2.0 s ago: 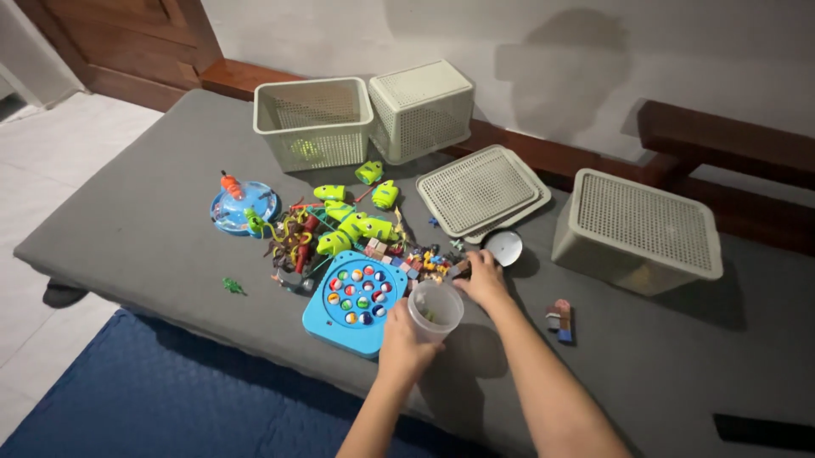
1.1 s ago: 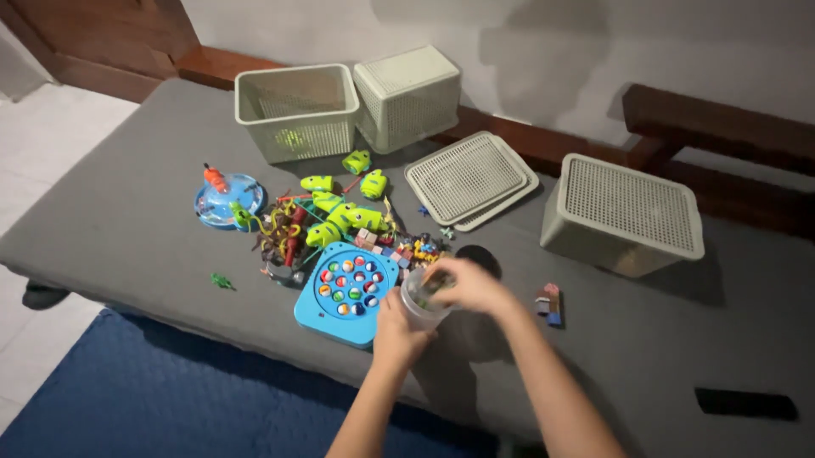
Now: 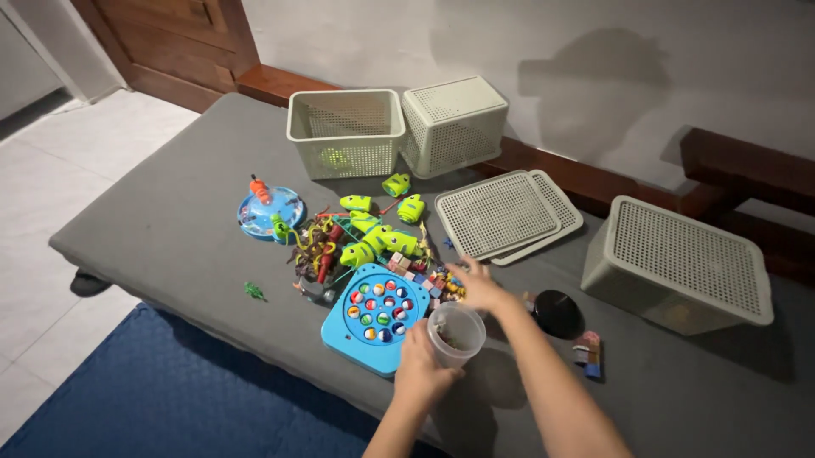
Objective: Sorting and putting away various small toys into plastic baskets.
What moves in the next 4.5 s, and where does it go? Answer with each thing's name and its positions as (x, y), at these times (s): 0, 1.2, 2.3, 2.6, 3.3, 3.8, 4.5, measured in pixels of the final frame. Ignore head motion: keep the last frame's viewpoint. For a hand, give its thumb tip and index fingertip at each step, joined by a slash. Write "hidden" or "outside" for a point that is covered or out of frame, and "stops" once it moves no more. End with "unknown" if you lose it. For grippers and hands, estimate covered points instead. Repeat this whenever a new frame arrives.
clear plastic jar: (455, 335) (452, 341) (442, 343) (442, 345) (442, 348) (444, 360) (440, 315)
left hand: (462, 374)/(429, 321) (457, 382)/(427, 329) (455, 381)/(426, 329) (454, 385)/(427, 331) (454, 388)/(423, 335) (454, 399)/(421, 345) (451, 357)/(424, 307)
right hand: (454, 301)/(452, 262) (467, 321)/(457, 299) (473, 322)/(476, 306) (479, 299)/(478, 277) (457, 345)/(475, 304) (448, 341)/(441, 331) (486, 296)/(478, 285)

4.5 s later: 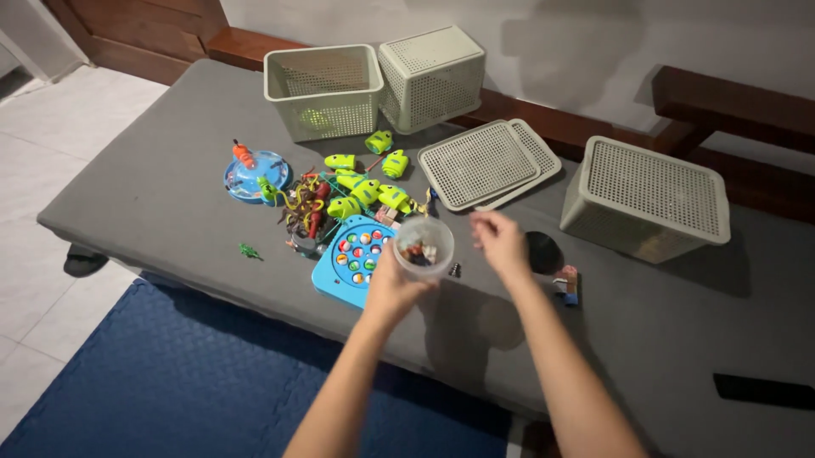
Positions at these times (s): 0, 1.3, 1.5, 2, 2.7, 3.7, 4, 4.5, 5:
clear plastic jar: (423, 248) (434, 270) (432, 274) (436, 278) (435, 271) stops
pale yellow toy animal: hidden hidden hidden (420, 204) (429, 195) (409, 183) stops
left hand: (436, 285)/(408, 242) (451, 305)/(422, 260) (455, 305)/(422, 261) (446, 306)/(415, 265) stops
right hand: (466, 232)/(458, 223) (446, 239)/(444, 233) (443, 259)/(443, 253) (450, 225)/(444, 215) (443, 214)/(437, 204) (426, 236)/(403, 211) (425, 238)/(422, 229) (430, 193)/(431, 189) (458, 214)/(454, 211)

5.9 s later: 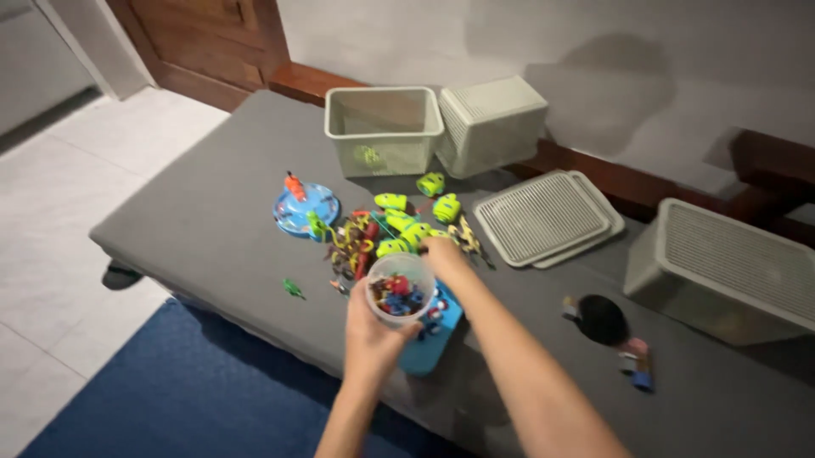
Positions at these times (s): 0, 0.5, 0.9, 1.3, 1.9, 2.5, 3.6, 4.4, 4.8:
clear plastic jar: (399, 289) (345, 285) (341, 286) (334, 291) (249, 313) (235, 328) (222, 337) (226, 321) (328, 309)
red toy hammer: (364, 248) (364, 248) (364, 248) (364, 248) (364, 248) (391, 234) (382, 238) stops
small green dinosaur: (293, 289) (293, 289) (293, 289) (293, 289) (293, 289) (293, 289) (293, 289) (312, 263) (315, 263)
left hand: (422, 325)/(383, 277) (362, 317)/(325, 275) (361, 316)/(321, 279) (355, 320)/(313, 283) (282, 337)/(228, 311) (258, 357)/(211, 325) (247, 363)/(198, 334) (251, 348)/(203, 315) (351, 343)/(310, 298)
right hand: (423, 249)/(421, 241) (424, 226)/(430, 223) (455, 243)/(458, 238) (421, 282)/(417, 266) (381, 326)/(378, 304) (385, 281)/(378, 278) (329, 289)/(328, 275) (312, 269)/(311, 255) (413, 281)/(423, 264)

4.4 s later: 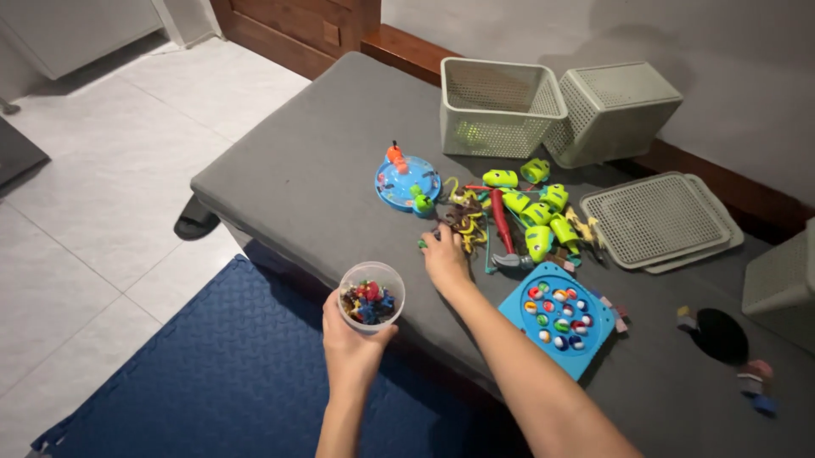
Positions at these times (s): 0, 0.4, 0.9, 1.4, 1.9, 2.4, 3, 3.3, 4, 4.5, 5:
clear plastic jar: (371, 296) (490, 299) (752, 398) (751, 389) (740, 384) (748, 394) (744, 399) (737, 392) (724, 379) (741, 399) (745, 386)
block figure with blue legs: (756, 385) (756, 385) (723, 361) outside (750, 388) hidden hidden hidden hidden hidden hidden
pink block figure: (614, 313) (614, 313) (614, 313) (614, 313) (614, 313) (693, 335) outside (803, 374) (744, 374) hidden hidden
left hand: (394, 327)/(348, 288) (508, 336)/(466, 284) (745, 436)/(717, 367) (739, 426)/(717, 359) (738, 428)/(711, 360) (614, 326)/(630, 283) (795, 369)/(788, 345) (787, 382)/(767, 345) (679, 326)/(693, 286) (750, 368)/(763, 347) (747, 361)/(748, 343)
right hand: (421, 249)/(421, 234) (536, 274)/(546, 258) (692, 361)/(741, 345) (783, 365)/(807, 346) (747, 392)/(745, 369) (749, 370)/(772, 350) (779, 375)/(771, 345) (771, 376)/(746, 351) (773, 356)/(732, 342) (782, 361)/(734, 338) (738, 348)/(727, 334)

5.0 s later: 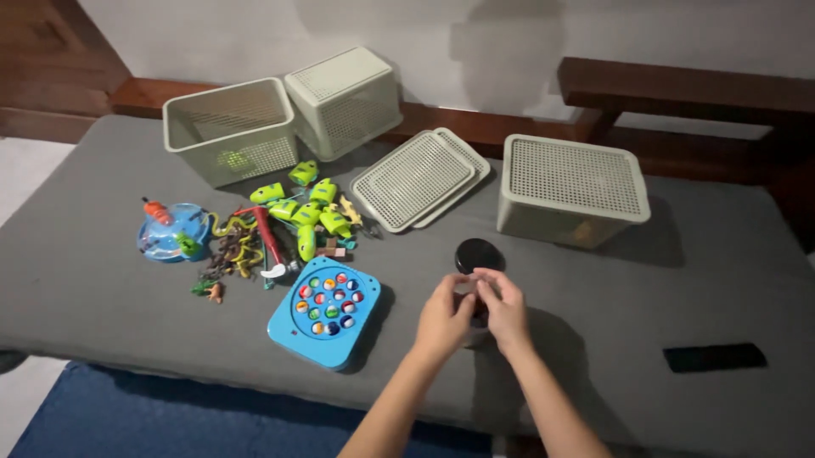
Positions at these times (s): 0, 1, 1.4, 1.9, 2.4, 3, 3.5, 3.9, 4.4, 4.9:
clear plastic jar: (472, 316) (398, 269) (402, 282) (395, 275) (392, 264) (405, 276) (404, 271) (410, 279) (402, 275) (402, 293)
black round jar lid: (479, 256) (479, 256) (479, 256) (479, 256) (479, 256) (479, 256) (479, 256) (479, 256) (458, 255) (397, 268)
brown block figure: (332, 249) (376, 249) (397, 249) (400, 264) (393, 259) hidden hidden hidden hidden hidden
left hand: (465, 294)/(467, 277) (349, 243)/(348, 231) (393, 265)/(401, 243) (385, 249)/(389, 236) (316, 220)/(312, 215) (408, 263)/(406, 236) (390, 242)/(375, 225) (401, 243)/(388, 226) (423, 285)/(380, 234) (422, 298)/(364, 247)
right hand: (480, 280)/(475, 269) (419, 232)/(409, 236) (424, 234)/(410, 238) (420, 237)/(406, 237) (408, 232)/(405, 234) (428, 236)/(412, 238) (418, 246)/(419, 227) (430, 244)/(425, 230) (446, 268)/(475, 239) (394, 271)/(401, 238)

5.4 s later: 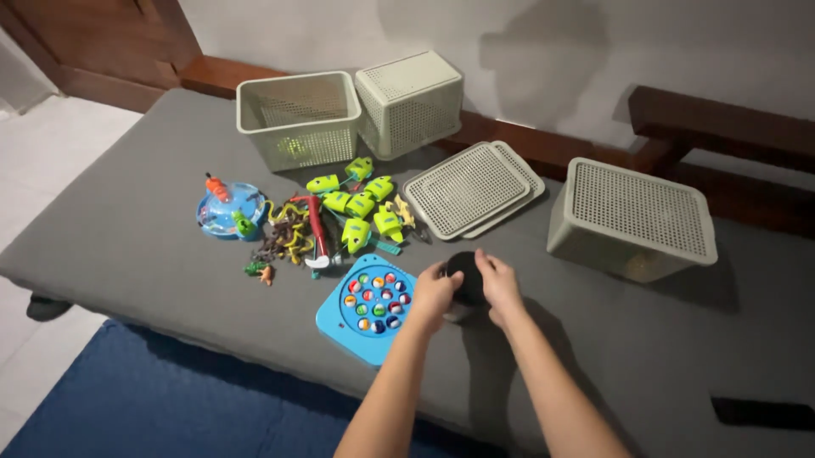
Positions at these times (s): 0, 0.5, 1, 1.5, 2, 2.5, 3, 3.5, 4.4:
clear plastic jar: (463, 305) (467, 302) (472, 295) (481, 305) (577, 289) (598, 283) (562, 240) hidden hidden
black round jar lid: (466, 277) (469, 277) (473, 271) (488, 281) (579, 260) (606, 262) (580, 229) hidden hidden
lime green toy segment: (322, 184) (322, 184) (322, 184) (322, 184) (322, 184) (322, 184) (322, 184) (311, 176) (290, 139)
left hand: (463, 271)/(461, 262) (459, 258)/(450, 264) (463, 245)/(452, 263) (465, 244)/(469, 260) (570, 260)/(555, 249) (576, 260)/(553, 245) (355, 176)/(336, 155) (271, 145)/(253, 134) (248, 154)/(240, 144)
right hand: (476, 250)/(470, 254) (473, 253)/(470, 256) (472, 248)/(471, 259) (518, 258)/(505, 252) (574, 258)/(577, 245) (593, 257)/(614, 249) (389, 180)/(399, 159) (307, 182)/(309, 158) (294, 147)/(300, 138)

